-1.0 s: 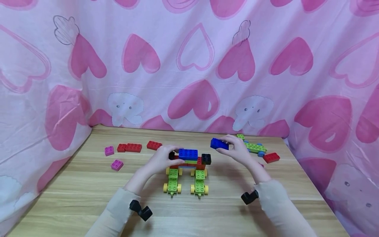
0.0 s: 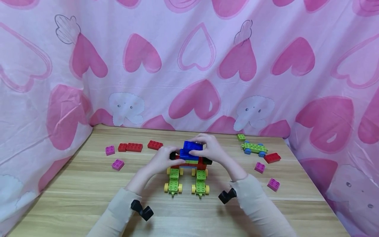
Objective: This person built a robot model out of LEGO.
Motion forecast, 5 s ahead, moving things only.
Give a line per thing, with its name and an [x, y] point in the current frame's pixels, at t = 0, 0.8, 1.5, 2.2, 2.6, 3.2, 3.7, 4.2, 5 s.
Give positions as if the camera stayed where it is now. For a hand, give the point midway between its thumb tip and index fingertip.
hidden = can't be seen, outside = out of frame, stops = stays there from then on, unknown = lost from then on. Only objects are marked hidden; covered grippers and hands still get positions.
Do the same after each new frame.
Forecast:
left hand: [185, 158] [185, 158] [185, 159] [185, 158] [185, 159] [185, 159] [185, 159] [184, 157] [166, 140]

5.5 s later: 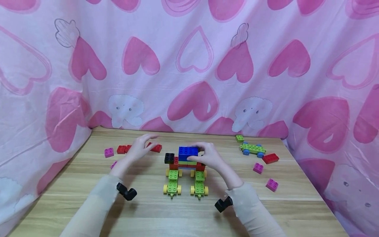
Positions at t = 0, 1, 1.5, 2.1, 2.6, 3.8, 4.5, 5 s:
red rectangular brick: [155, 147] [156, 148] [156, 148] [157, 141] [165, 135] [177, 146] stops
left hand: [157, 140] [158, 147] [158, 148] [160, 141] [169, 134] [183, 146] [185, 148] [185, 148]

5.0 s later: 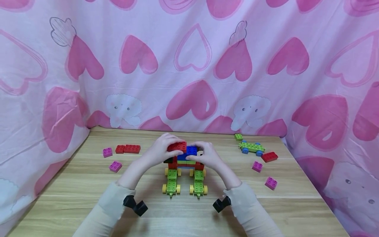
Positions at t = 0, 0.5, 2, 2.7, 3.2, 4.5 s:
right hand: [186, 152] [187, 153] [187, 153] [187, 153] [187, 153] [223, 147]

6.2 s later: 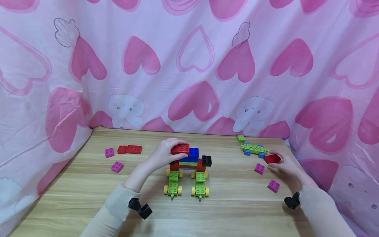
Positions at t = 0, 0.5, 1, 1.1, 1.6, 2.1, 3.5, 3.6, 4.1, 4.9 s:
red rectangular brick: hidden hidden [274, 162] [274, 162] [274, 162] [268, 154] [201, 145] [200, 146] stops

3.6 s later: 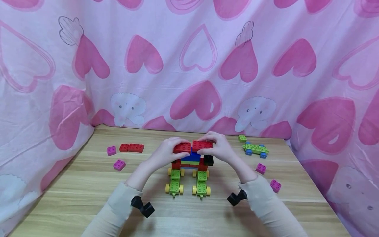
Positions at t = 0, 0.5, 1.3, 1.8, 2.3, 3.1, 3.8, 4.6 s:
left hand: [190, 149] [190, 149] [190, 149] [190, 149] [190, 149] [190, 149] [187, 148] [155, 142]

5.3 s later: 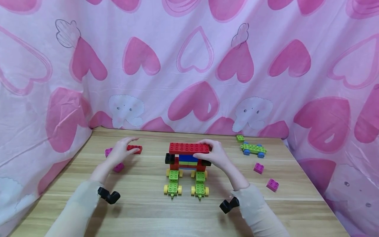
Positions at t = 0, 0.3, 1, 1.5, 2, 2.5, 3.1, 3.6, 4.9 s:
red rectangular brick: [134, 149] [134, 149] [136, 149] [138, 148] [148, 138] [163, 130] [180, 134] [188, 140] [190, 143]
left hand: [137, 144] [137, 145] [137, 149] [140, 148] [151, 137] [167, 129] [185, 134] [193, 140] [185, 141]
right hand: [194, 150] [194, 150] [194, 150] [194, 150] [194, 150] [194, 150] [196, 145] [196, 142] [197, 145]

